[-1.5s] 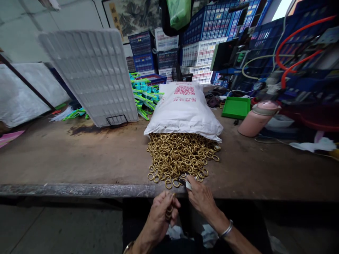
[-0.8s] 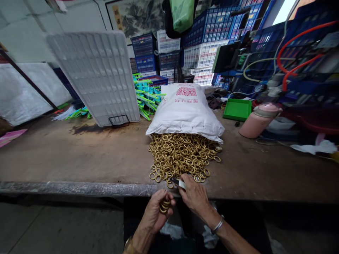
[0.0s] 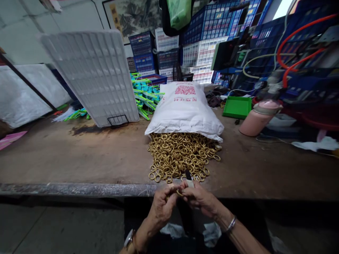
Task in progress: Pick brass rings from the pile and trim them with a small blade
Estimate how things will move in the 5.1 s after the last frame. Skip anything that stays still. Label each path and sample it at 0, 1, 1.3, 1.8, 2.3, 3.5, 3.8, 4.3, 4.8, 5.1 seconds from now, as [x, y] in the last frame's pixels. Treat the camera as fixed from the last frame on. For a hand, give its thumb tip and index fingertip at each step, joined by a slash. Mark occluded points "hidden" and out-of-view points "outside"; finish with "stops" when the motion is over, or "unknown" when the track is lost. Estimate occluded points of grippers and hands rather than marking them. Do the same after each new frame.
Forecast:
small blade with white handle: [189, 179] [189, 184] [181, 193] [185, 184] [183, 181] [184, 186] [185, 187] [178, 191] [180, 192] [195, 179]
brass ring: [180, 193] [178, 190] [175, 190] [184, 204] hidden hidden hidden hidden hidden hidden
left hand: [178, 193]/[183, 189] [175, 187]/[176, 194] [176, 189]/[174, 194] [181, 201]/[180, 210] [172, 193]/[174, 192] [173, 186]/[175, 195] [172, 186]/[173, 195] [172, 187]/[173, 194] [175, 194]/[174, 204] [173, 192]/[177, 202]
right hand: [182, 193]/[182, 190] [182, 184]/[184, 194] [188, 200]/[179, 196] [192, 189]/[186, 187] [188, 182]/[186, 179] [177, 185]/[178, 191] [180, 186]/[180, 193] [184, 197]/[178, 194] [190, 197]/[184, 193] [202, 183]/[198, 181]

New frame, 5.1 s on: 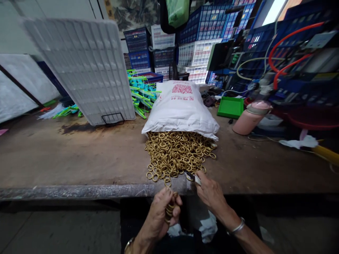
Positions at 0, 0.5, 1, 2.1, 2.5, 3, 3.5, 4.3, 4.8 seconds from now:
small blade with white handle: [193, 177] [192, 177] [187, 183] [182, 185] [181, 184] [182, 185] [177, 195] [184, 185] [178, 194]
bunch of brass rings: [169, 211] [169, 208] [170, 207] hidden hidden hidden hidden [164, 201] [164, 202]
brass ring: hidden hidden [176, 186] [173, 189] [173, 189] [173, 191] [171, 192] [174, 192] [170, 192]
left hand: [173, 191]/[177, 201] [173, 191]/[175, 196] [174, 187]/[176, 186] [174, 189]/[175, 195] [174, 190]/[174, 196] [172, 190]/[173, 198] [171, 190]/[170, 196] [176, 194]/[174, 201] [175, 195]/[173, 202]
right hand: [199, 181]/[196, 178] [197, 179]/[195, 178] [179, 183]/[181, 190] [175, 184]/[178, 190] [175, 185]/[176, 191] [175, 184]/[177, 192] [180, 198]/[174, 197] [188, 191]/[183, 190] [187, 200]/[178, 195]

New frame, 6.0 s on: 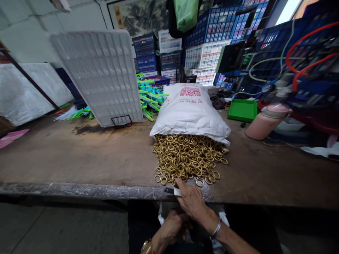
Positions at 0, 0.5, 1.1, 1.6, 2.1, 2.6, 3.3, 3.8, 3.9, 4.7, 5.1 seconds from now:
small blade with white handle: [174, 191] [176, 194] [193, 194] [193, 197] [190, 195] [190, 194] [189, 195] [192, 193] [192, 193] [185, 201] [182, 201]
brass ring: hidden hidden [186, 194] [185, 195] [181, 197] [181, 196] [180, 197] [180, 198] [180, 199] [179, 197] [177, 197]
right hand: [180, 195]/[176, 183] [188, 199]/[179, 189] [187, 191]/[189, 194] [185, 193]/[188, 198] [183, 192]/[185, 198] [183, 191]/[187, 200] [182, 192]/[185, 200] [182, 192]/[182, 199] [182, 192]/[182, 200] [186, 204]/[181, 204] [191, 206]/[183, 201]

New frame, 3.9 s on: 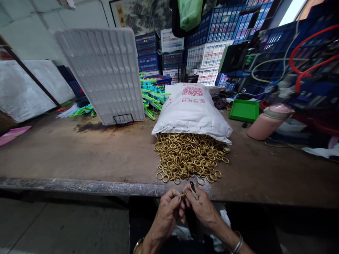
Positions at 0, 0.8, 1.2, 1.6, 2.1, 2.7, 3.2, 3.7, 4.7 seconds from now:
small blade with white handle: [194, 190] [187, 198] [184, 198] [183, 197] [201, 174] [212, 173] [217, 178] [205, 185] [205, 182]
brass ring: hidden hidden hidden hidden hidden hidden [209, 177] [195, 184] [196, 190]
left hand: [179, 195]/[180, 201] [177, 193]/[178, 198] [178, 194]/[178, 198] [178, 194]/[178, 199] [177, 193]/[178, 197] [178, 191]/[181, 192] [191, 184]/[190, 187] [197, 182]/[195, 188] [194, 188]/[199, 185]
right hand: [184, 189]/[184, 197] [188, 201]/[183, 201] [193, 203]/[185, 199] [193, 200]/[186, 196] [204, 178]/[201, 177] [214, 175]/[214, 175] [208, 173]/[209, 178] [196, 182]/[195, 186] [196, 186]/[200, 194]

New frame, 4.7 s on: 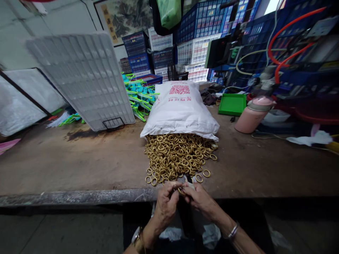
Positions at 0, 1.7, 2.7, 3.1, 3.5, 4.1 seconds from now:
small blade with white handle: [190, 182] [189, 183] [180, 186] [179, 193] [177, 195] [204, 176]
brass ring: [181, 191] [178, 191] [173, 193] [169, 194] [168, 195] [173, 198]
left hand: [179, 190]/[184, 186] [177, 188]/[179, 196] [171, 191]/[173, 198] [170, 192]/[171, 199] [171, 194]/[171, 200] [171, 198]/[173, 205]
right hand: [181, 188]/[185, 195] [182, 183]/[184, 193] [189, 192]/[183, 189] [188, 200]/[179, 195] [187, 203]/[178, 199] [207, 180]/[202, 178]

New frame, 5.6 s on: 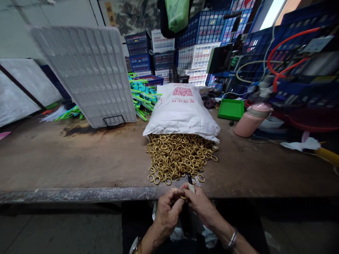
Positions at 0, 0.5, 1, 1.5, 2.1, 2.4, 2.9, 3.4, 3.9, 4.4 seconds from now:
small blade with white handle: [191, 184] [186, 183] [185, 186] [184, 186] [184, 186] [183, 187] [177, 198] [179, 196] [179, 190] [195, 180]
brass ring: [183, 198] [178, 192] [177, 192] [176, 193] [172, 194] [172, 195] [170, 194] [169, 192] [170, 196] [168, 197]
left hand: [183, 198]/[186, 197] [179, 190]/[177, 197] [178, 190]/[177, 200] [176, 191]/[177, 201] [170, 194]/[171, 200] [169, 195]/[169, 202] [166, 193]/[167, 199] [167, 192]/[167, 198] [170, 197]/[168, 204] [167, 193]/[168, 192]
right hand: [182, 191]/[183, 194] [178, 186]/[181, 196] [177, 187]/[179, 195] [177, 188]/[180, 198] [174, 186]/[176, 196] [174, 187]/[175, 196] [180, 203]/[172, 201] [184, 202]/[175, 198] [189, 199]/[180, 194] [195, 183]/[196, 180]

